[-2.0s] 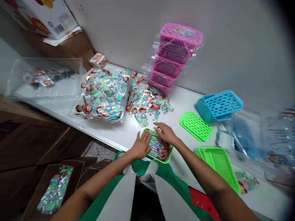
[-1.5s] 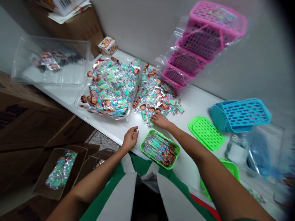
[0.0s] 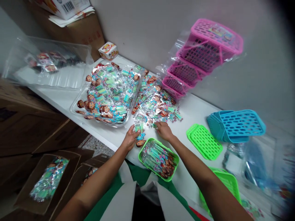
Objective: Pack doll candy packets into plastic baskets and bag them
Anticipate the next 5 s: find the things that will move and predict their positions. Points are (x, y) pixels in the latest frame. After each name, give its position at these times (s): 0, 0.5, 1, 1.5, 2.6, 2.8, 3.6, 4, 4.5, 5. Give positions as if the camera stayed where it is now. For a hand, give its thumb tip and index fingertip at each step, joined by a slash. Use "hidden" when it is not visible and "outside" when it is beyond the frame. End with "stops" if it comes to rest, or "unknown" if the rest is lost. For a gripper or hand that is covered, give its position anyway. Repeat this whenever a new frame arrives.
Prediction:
left hand: (142, 130)/(139, 125) (141, 129)/(141, 125) (138, 130)/(138, 127) (140, 129)/(138, 125) (142, 132)/(143, 131) (139, 133)/(140, 131) (139, 132)/(138, 124) (143, 132)/(144, 127) (143, 130)/(144, 123) (142, 134)/(142, 128)
right hand: (156, 129)/(153, 125) (146, 125)/(144, 126) (145, 121)/(144, 121) (145, 122)/(145, 124) (139, 108)/(140, 112) (137, 106)/(137, 107) (138, 104)/(142, 103) (153, 113)/(151, 114) (152, 125)/(151, 127) (158, 124)/(155, 123)

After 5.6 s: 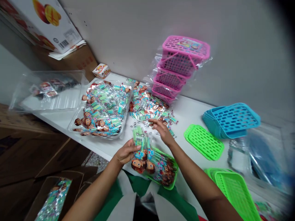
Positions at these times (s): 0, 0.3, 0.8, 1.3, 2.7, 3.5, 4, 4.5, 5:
bunch of doll candy packets: (141, 152) (151, 171) (150, 163) (153, 156) (152, 171) (182, 168) (154, 167) (162, 166) (162, 166)
left hand: (143, 147)/(146, 139) (152, 166)/(157, 157) (150, 157)/(154, 149) (149, 150)/(153, 142) (154, 168)/(153, 155) (160, 180)/(164, 164) (148, 171)/(146, 153) (149, 169)/(149, 155) (152, 170)/(155, 158)
right hand: (153, 126)/(146, 122) (157, 141)/(146, 150) (170, 133)/(172, 131) (164, 145)/(161, 145) (149, 175)/(152, 159) (179, 172)/(183, 160) (163, 170)/(160, 154) (155, 170)/(159, 155) (154, 172)/(157, 153)

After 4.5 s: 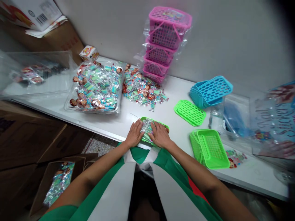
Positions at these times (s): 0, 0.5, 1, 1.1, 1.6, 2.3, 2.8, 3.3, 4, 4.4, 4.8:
left hand: (144, 134)/(143, 122) (147, 135)/(149, 125) (149, 136)/(149, 125) (152, 135)/(151, 123) (155, 135)/(156, 123) (155, 137)/(156, 123) (154, 137)/(156, 123) (154, 136)/(155, 123) (151, 116)/(152, 112) (145, 119)/(142, 117) (149, 124)/(143, 120)
right hand: (149, 134)/(151, 123) (148, 135)/(150, 121) (152, 140)/(150, 124) (152, 140)/(150, 123) (159, 138)/(158, 122) (160, 136)/(160, 120) (156, 129)/(156, 121) (155, 128)/(155, 120) (162, 140)/(160, 143) (170, 125)/(172, 122) (159, 122)/(165, 118)

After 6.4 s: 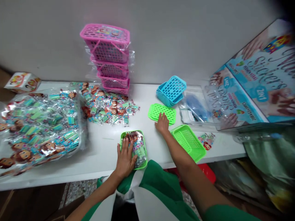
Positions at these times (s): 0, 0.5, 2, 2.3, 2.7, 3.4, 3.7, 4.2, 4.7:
green perforated basket lid: (163, 114) (162, 113) (133, 150) (133, 149) (134, 149) stops
left hand: (136, 155)/(132, 141) (128, 150)/(124, 139) (121, 151)/(119, 143) (122, 151)/(119, 142) (123, 152)/(121, 141) (123, 150)/(119, 142) (122, 151)/(120, 143) (122, 152)/(121, 145) (122, 150)/(121, 146)
right hand: (156, 123)/(160, 114) (161, 120)/(159, 119) (140, 144)/(143, 137) (142, 144)/(142, 138) (143, 145)/(143, 137) (143, 145)/(145, 136) stops

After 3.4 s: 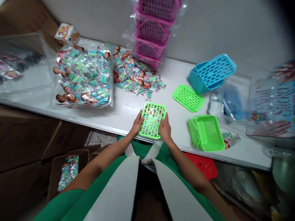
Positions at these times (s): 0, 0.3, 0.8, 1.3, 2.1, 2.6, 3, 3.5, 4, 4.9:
left hand: (143, 117)/(141, 110) (143, 117)/(141, 111) (143, 118)/(142, 113) (143, 117)/(142, 113) (142, 122)/(139, 112) (143, 120)/(145, 110) (144, 118)/(145, 107) (149, 112)/(151, 105) (159, 117)/(158, 104) (162, 120)/(161, 105)
right hand: (162, 119)/(166, 112) (162, 120)/(167, 113) (161, 120)/(166, 114) (161, 119)/(166, 114) (161, 119)/(167, 114) (161, 120)/(165, 113) (161, 120)/(166, 113) (164, 117)/(164, 113) (166, 118)/(169, 113) (164, 126)/(161, 125)

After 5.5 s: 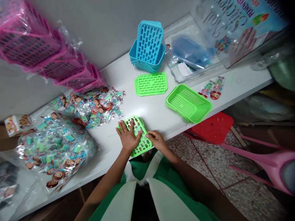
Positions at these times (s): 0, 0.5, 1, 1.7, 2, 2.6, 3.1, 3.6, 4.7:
right hand: (147, 135)/(146, 132) (149, 138)/(147, 132) (150, 140)/(147, 133) (152, 147)/(151, 146) (150, 146)/(151, 146) (150, 143)/(148, 139) (147, 142)/(148, 141) (148, 142)/(148, 138) (150, 141)/(150, 141)

